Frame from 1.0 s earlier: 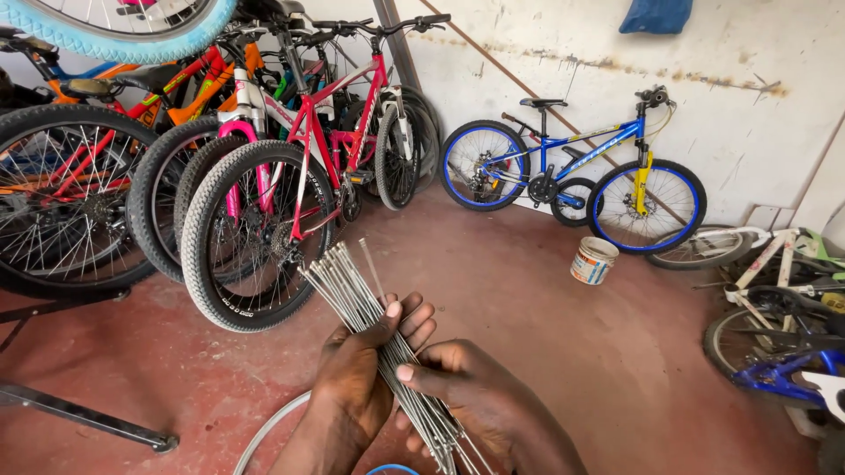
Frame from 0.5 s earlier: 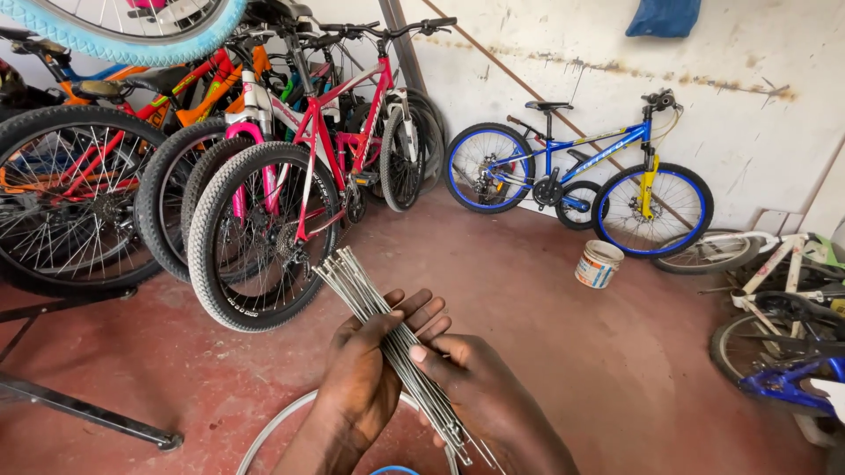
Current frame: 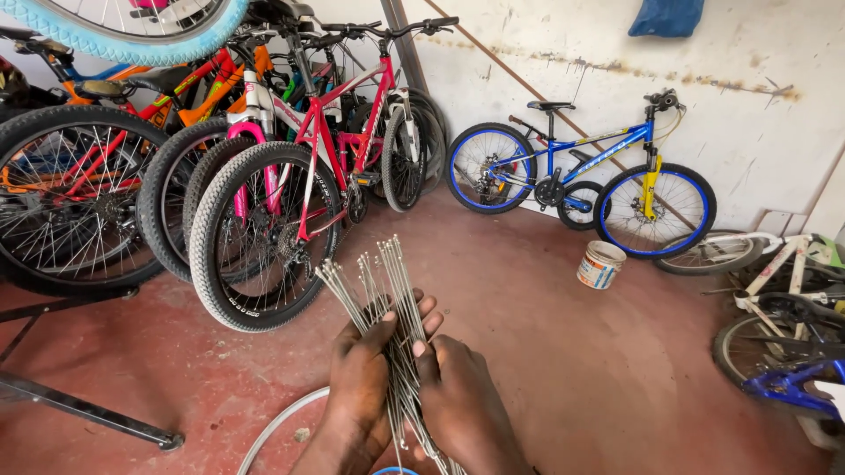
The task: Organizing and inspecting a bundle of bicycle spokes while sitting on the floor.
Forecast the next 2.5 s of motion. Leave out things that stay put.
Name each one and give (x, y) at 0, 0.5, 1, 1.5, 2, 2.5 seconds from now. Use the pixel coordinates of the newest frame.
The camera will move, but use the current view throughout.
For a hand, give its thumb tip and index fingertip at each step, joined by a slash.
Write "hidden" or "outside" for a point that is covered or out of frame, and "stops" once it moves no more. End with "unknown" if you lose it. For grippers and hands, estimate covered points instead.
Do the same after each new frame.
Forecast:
bundle of silver bicycle spokes: (393, 350) (374, 346) (340, 329) (379, 343) (449, 356) (445, 358)
left hand: (384, 319)/(411, 300) (361, 308)/(374, 298) (330, 302)/(314, 281) (379, 306)/(392, 298) (466, 375)/(483, 353) (464, 367)/(457, 370)
right hand: (424, 349)/(424, 378) (420, 330)/(400, 373) (449, 316)/(398, 348) (422, 341)/(388, 370) (502, 300)/(516, 292) (515, 307)/(513, 292)

